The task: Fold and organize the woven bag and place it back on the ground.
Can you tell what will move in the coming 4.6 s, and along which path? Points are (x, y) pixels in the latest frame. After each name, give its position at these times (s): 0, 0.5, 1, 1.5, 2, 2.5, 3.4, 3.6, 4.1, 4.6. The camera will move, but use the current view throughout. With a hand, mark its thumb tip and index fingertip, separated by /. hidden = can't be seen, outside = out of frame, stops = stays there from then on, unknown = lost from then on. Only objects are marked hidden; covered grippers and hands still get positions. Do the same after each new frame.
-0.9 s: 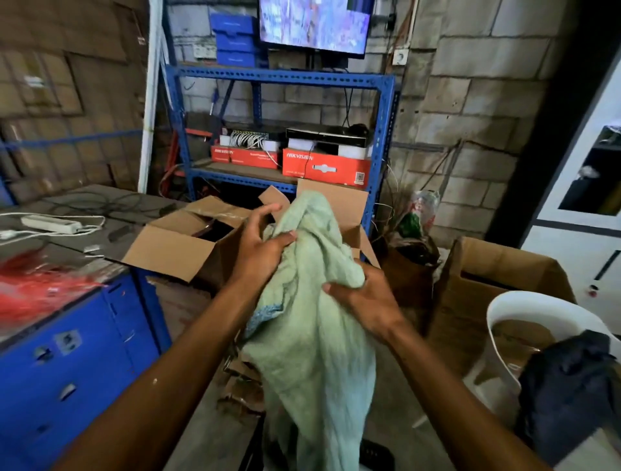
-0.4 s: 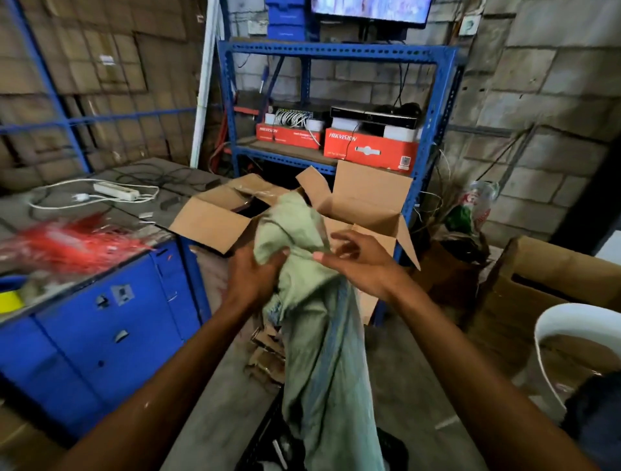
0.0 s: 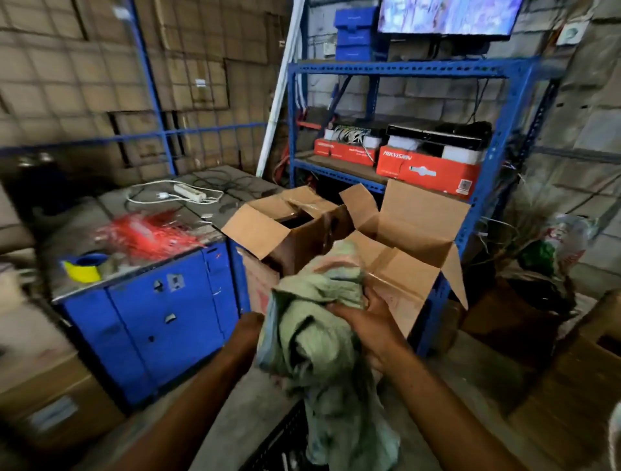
green woven bag: (325, 340) (174, 375) outside hidden hidden outside outside stops
left hand: (273, 325)/(276, 323) (108, 391)/(105, 378) outside unknown
right hand: (321, 298)/(339, 274) (178, 383)/(187, 331) outside unknown

